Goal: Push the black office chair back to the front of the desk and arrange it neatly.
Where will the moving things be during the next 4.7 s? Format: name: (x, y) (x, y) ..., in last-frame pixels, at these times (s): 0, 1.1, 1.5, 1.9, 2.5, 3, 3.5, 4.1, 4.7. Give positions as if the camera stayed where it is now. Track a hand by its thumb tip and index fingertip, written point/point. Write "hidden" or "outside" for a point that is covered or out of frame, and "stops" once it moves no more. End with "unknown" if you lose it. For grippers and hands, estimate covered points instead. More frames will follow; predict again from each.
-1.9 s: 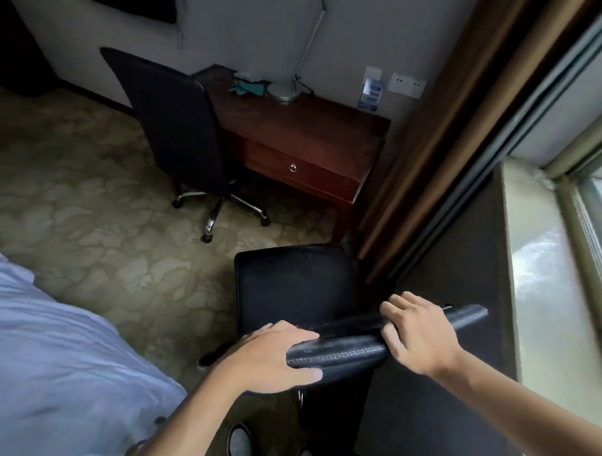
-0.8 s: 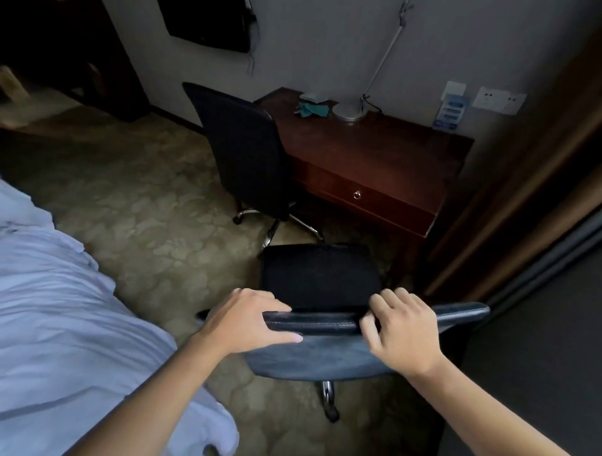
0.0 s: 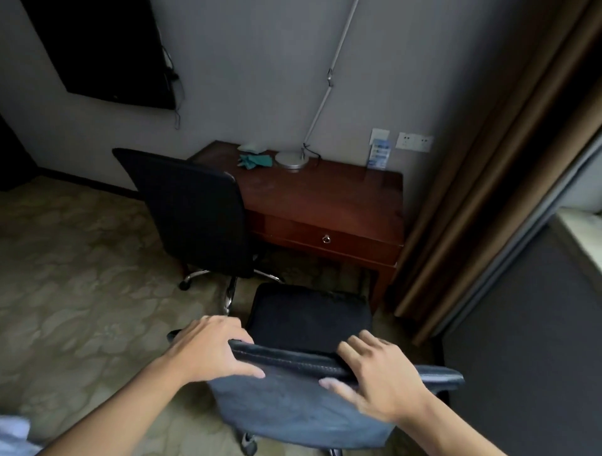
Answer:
black office chair: (309, 371) (289, 319) (286, 269) (294, 233) (271, 247) (272, 233) (281, 221) (286, 220) (289, 214)
left hand: (266, 373)/(256, 345) (259, 308)/(244, 299) (268, 262)/(258, 254) (283, 222)/(274, 218) (254, 246)/(246, 240) (263, 218)/(258, 215) (278, 200)/(271, 198) (285, 199)/(268, 192) (287, 196)/(270, 188)
right hand: (323, 379)/(350, 367) (320, 324)/(354, 327) (318, 269)/(345, 273) (324, 225)/(346, 228) (299, 260)/(322, 267) (305, 236)/(328, 242) (320, 215)/(341, 219) (325, 209)/(347, 212) (328, 206)/(351, 206)

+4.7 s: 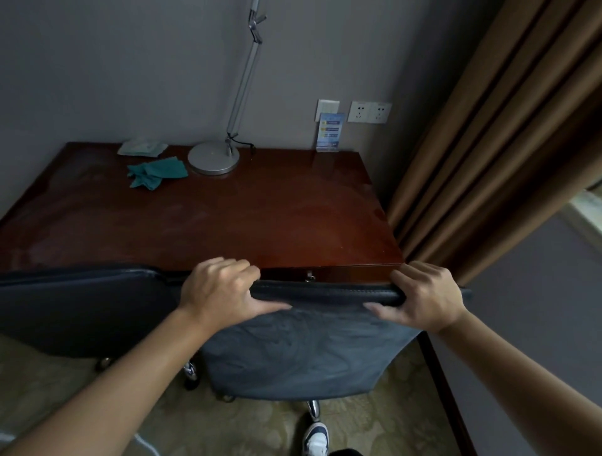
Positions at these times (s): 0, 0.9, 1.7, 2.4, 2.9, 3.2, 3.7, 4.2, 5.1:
black office chair: (303, 338) (309, 314) (317, 325) (274, 368) (229, 343) (217, 353) (234, 347) (306, 364) outside
black office chair: (85, 312) (85, 312) (85, 312) (85, 312) (59, 306) (44, 312) (43, 309) (67, 310) (67, 310)
left hand: (288, 303)/(244, 289) (286, 278)/(244, 267) (292, 298)/(249, 289) (251, 352)/(221, 333) (133, 269)/(114, 271) (106, 281)/(95, 284) (144, 273)/(146, 258) (254, 352)/(236, 326) (261, 444)/(240, 407)
right hand: (364, 298)/(402, 292) (351, 266)/(388, 259) (357, 287)/(392, 276) (344, 340)/(367, 329) (131, 330)/(168, 304) (149, 335)/(189, 316) (205, 338)/(213, 300) (382, 345)/(396, 326) (420, 449)/(452, 435)

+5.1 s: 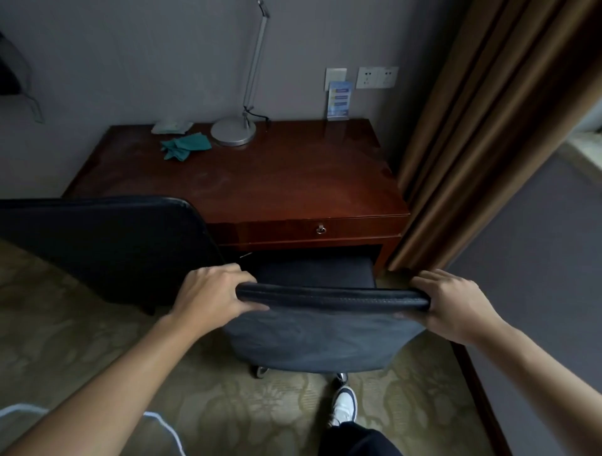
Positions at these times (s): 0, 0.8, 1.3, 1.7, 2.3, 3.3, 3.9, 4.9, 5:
black office chair: (318, 322) (303, 233) (298, 233) (297, 218) (304, 263) (323, 304) (332, 350) (317, 321) (312, 309)
left hand: (273, 305)/(258, 289) (284, 206)/(269, 196) (279, 206)/(264, 197) (272, 189)/(256, 184) (279, 248)/(257, 235) (296, 298)/(271, 285) (327, 385)/(294, 367) (265, 321)/(250, 303) (263, 305)/(248, 288)
right hand: (394, 316)/(420, 304) (374, 202)/(392, 198) (373, 207)/(385, 203) (365, 196)/(377, 193) (382, 247)/(394, 233) (388, 294)/(401, 276) (439, 358)/(447, 336) (403, 318)/(419, 305) (396, 304)/(413, 294)

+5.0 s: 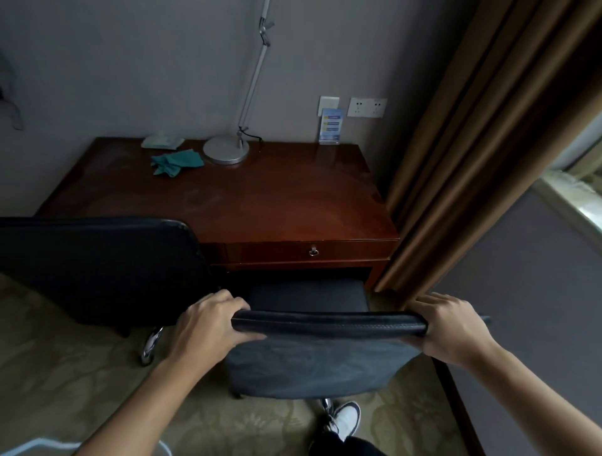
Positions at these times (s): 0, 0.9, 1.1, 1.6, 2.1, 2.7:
black office chair: (315, 340) (325, 260) (323, 263) (318, 276) (315, 242) (317, 252)
left hand: (266, 337)/(249, 317) (302, 232)/(280, 218) (299, 237)/(278, 223) (283, 258)/(265, 242) (278, 221)/(261, 209) (276, 231)/(259, 220)
right hand: (399, 335)/(414, 324) (389, 223)/(402, 214) (385, 227)/(402, 219) (380, 260)/(397, 250) (373, 220)/(382, 212) (372, 229)/(384, 218)

